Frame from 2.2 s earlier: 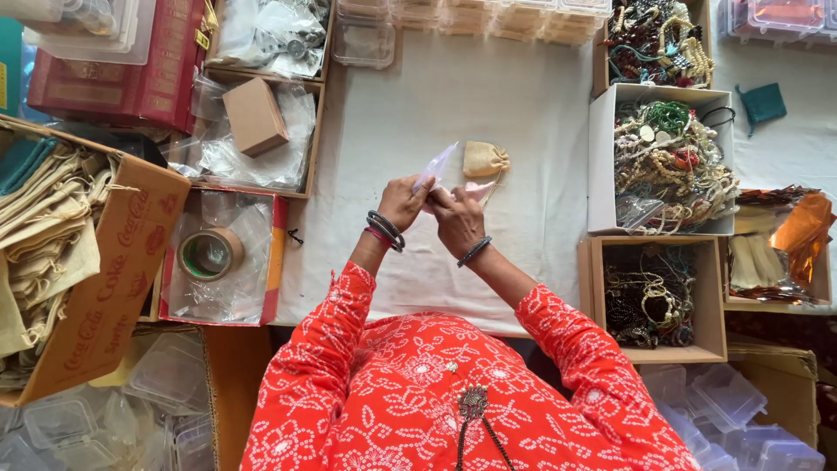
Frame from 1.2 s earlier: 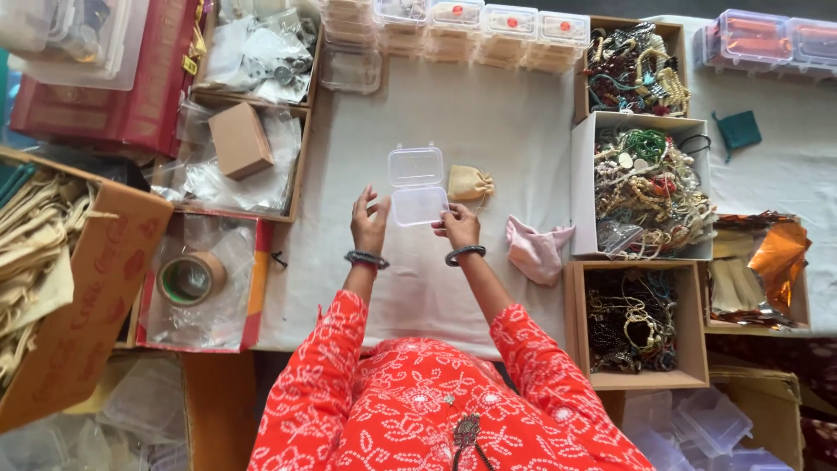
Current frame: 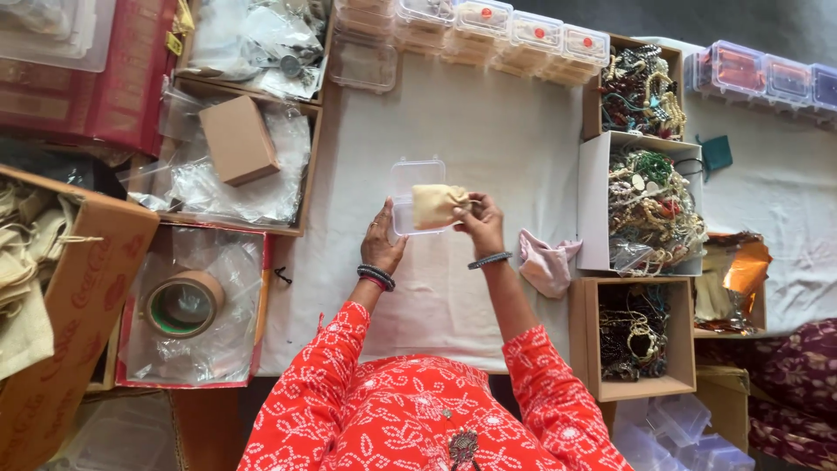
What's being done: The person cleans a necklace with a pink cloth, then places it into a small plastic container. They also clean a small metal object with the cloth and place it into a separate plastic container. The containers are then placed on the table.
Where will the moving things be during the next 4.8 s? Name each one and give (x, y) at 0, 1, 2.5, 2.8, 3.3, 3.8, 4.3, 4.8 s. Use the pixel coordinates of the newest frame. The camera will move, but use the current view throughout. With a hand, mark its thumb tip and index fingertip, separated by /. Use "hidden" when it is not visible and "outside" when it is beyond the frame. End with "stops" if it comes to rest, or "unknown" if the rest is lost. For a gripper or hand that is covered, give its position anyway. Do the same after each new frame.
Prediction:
beige drawstring pouch: (438, 205) (411, 217) (419, 223) (424, 222) (412, 217) (415, 215) (422, 221) (414, 213)
left hand: (406, 237)/(388, 195) (414, 246)/(410, 223) (398, 241)/(406, 230) (422, 246)/(416, 213) (421, 243)/(433, 221) (423, 242)/(434, 222) (404, 241)/(404, 226) (408, 237)/(403, 212)
right hand: (457, 207)/(464, 195) (422, 232)/(418, 214) (489, 244)/(487, 243) (468, 267)/(466, 265) (455, 243)/(454, 248) (528, 387)/(536, 389) (456, 280)/(458, 255) (417, 238)/(419, 225)

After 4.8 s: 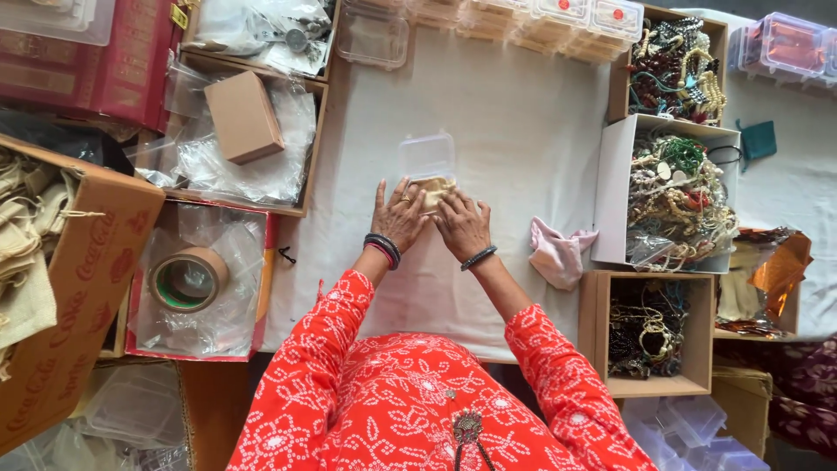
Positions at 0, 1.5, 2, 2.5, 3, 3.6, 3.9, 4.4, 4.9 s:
small clear plastic hinged container: (429, 179) (433, 199) (441, 215) (444, 207) (470, 150) outside outside stops
beige drawstring pouch: (433, 192) (433, 200) (441, 215) (444, 207) (470, 150) outside outside stops
left hand: (426, 216)/(422, 190) (416, 209)/(407, 179) (424, 229)/(416, 192) (428, 219)/(419, 185) (424, 207)/(400, 174) (420, 213)/(408, 185) stops
right hand: (435, 217)/(438, 204) (455, 207)/(461, 203) (467, 220)/(470, 214) (469, 215)/(470, 208) (495, 165)/(498, 156) outside outside outside outside

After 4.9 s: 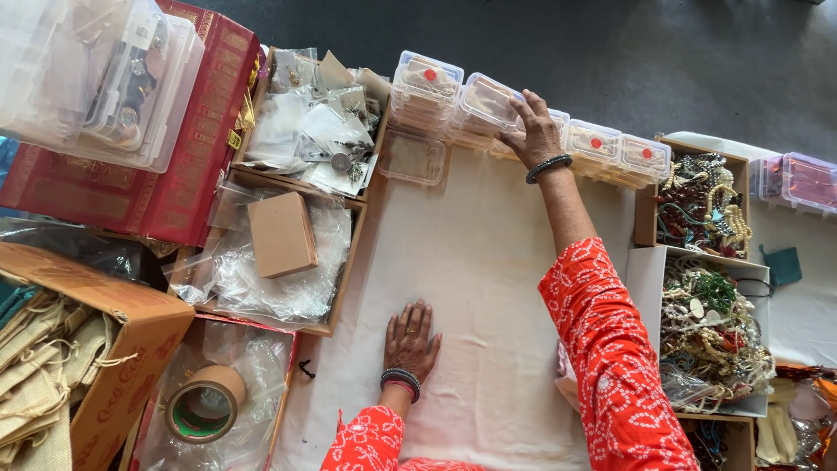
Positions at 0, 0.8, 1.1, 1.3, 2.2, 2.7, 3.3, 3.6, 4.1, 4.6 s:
pink cloth: (564, 364) (564, 364) (564, 364) (564, 364) (576, 387) (561, 369) stops
dark beaded necklace: hidden hidden hidden hidden hidden hidden hidden hidden (712, 444) outside
left hand: (438, 334)/(427, 305) (440, 335)/(428, 305) (438, 335)/(427, 306) (439, 332)/(427, 303) (424, 374)/(434, 369) stops
right hand: (495, 136)/(511, 97) (497, 129)/(507, 87) (497, 134)/(526, 93) (506, 236)/(518, 217) (581, 417)/(591, 396) (710, 467)/(711, 460) outside outside (701, 434)/(710, 434) outside

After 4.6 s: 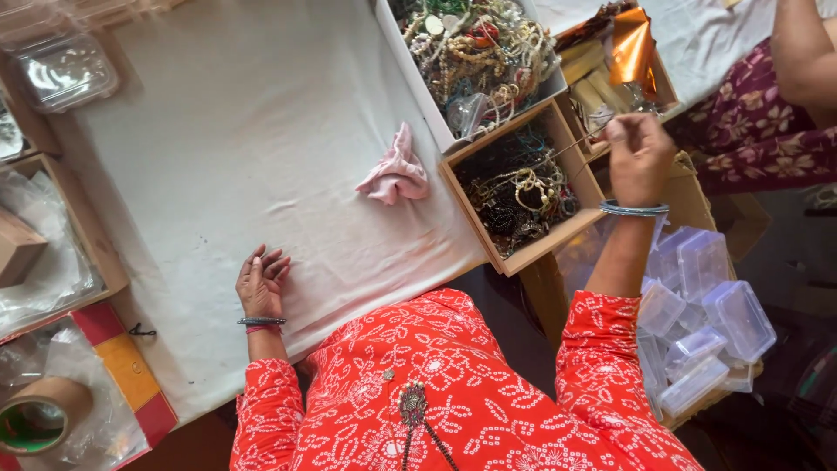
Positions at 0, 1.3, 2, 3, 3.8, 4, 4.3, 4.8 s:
pink cloth: (395, 171) (395, 171) (395, 171) (301, 209) (291, 161) (308, 148) (291, 184) (275, 226)
dark beaded necklace: (573, 145) (573, 181) (424, 197) (272, 190) (287, 225) (290, 228) (289, 224) (306, 189)
left hand: (255, 257)/(263, 245) (252, 258)/(258, 247) (247, 258)/(252, 247) (311, 268)/(293, 247) (296, 278)/(285, 257) stops
right hand: (613, 119)/(612, 122) (595, 179)/(598, 176) (448, 176)/(442, 171) (294, 237)/(286, 216) (293, 178)/(279, 163) (300, 170)/(296, 150) (300, 203)/(287, 197) (294, 246)/(272, 233)

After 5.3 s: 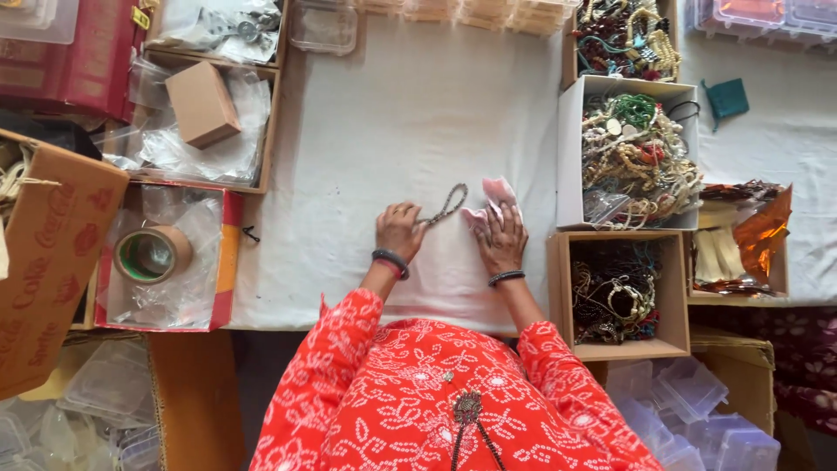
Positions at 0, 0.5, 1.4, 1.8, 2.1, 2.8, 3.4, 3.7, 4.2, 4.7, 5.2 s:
pink cloth: (493, 200) (493, 201) (494, 199) (429, 189) (437, 191) (410, 230) (486, 178) (487, 181) (486, 182) (421, 199) (401, 199)
dark beaded necklace: (445, 208) (442, 209) (433, 211) (427, 221) (439, 215) (456, 206) (441, 218) (433, 209) (424, 201) (416, 199) (444, 185)
left hand: (423, 221)/(418, 204) (429, 225)/(433, 212) (409, 259)/(410, 249) (407, 270)/(407, 247) (410, 272)/(410, 247) (407, 273)/(405, 255) (399, 247)/(401, 237) (436, 208)/(432, 203) (414, 236)/(406, 205) (415, 256)/(411, 226) (415, 256)/(409, 226)
right hand: (477, 229)/(489, 205) (482, 228)/(491, 208) (490, 218)/(495, 204) (443, 210)/(445, 200) (437, 218)/(436, 214) (425, 244)/(422, 235) (484, 205)/(487, 191) (485, 208)/(486, 192) (484, 206)/(486, 191) (436, 219)/(438, 212) (417, 214)/(416, 206)

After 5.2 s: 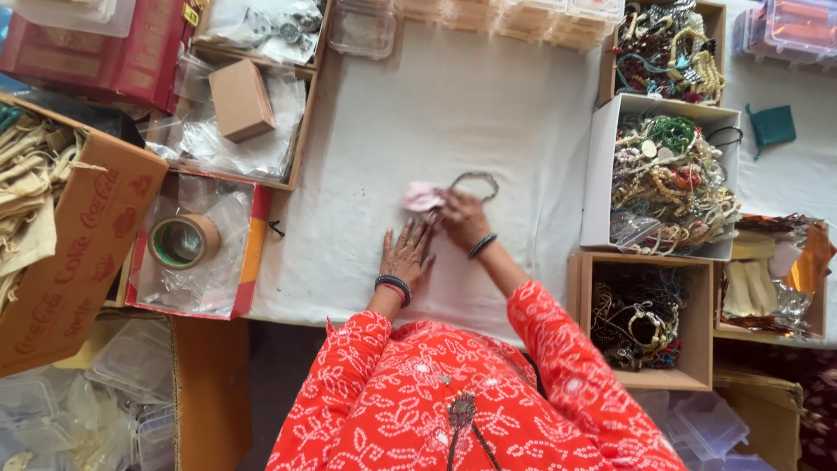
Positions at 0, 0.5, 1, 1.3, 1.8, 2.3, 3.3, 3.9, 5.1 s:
pink cloth: (424, 198) (428, 205) (435, 208) (492, 162) (508, 178) (435, 223) (479, 207) (478, 198) (488, 183)
dark beaded necklace: (468, 187) (477, 193) (480, 191) (457, 206) (461, 208) (466, 203) (470, 222) (464, 199) (463, 195)
left hand: (433, 255)/(429, 225) (433, 255)/(430, 227) (435, 252)/(426, 226) (434, 252)/(433, 222) (422, 236)/(425, 230) (433, 229)/(430, 229) (471, 219)/(469, 218) (463, 210)/(469, 176) (431, 196)/(422, 173)
right hand: (439, 214)/(438, 206) (443, 222)/(442, 222) (453, 219)/(448, 217) (490, 186)/(494, 176) (509, 203)/(507, 187) (439, 243)/(439, 226) (474, 224)/(485, 205) (476, 206)/(475, 191) (492, 193)/(498, 180)

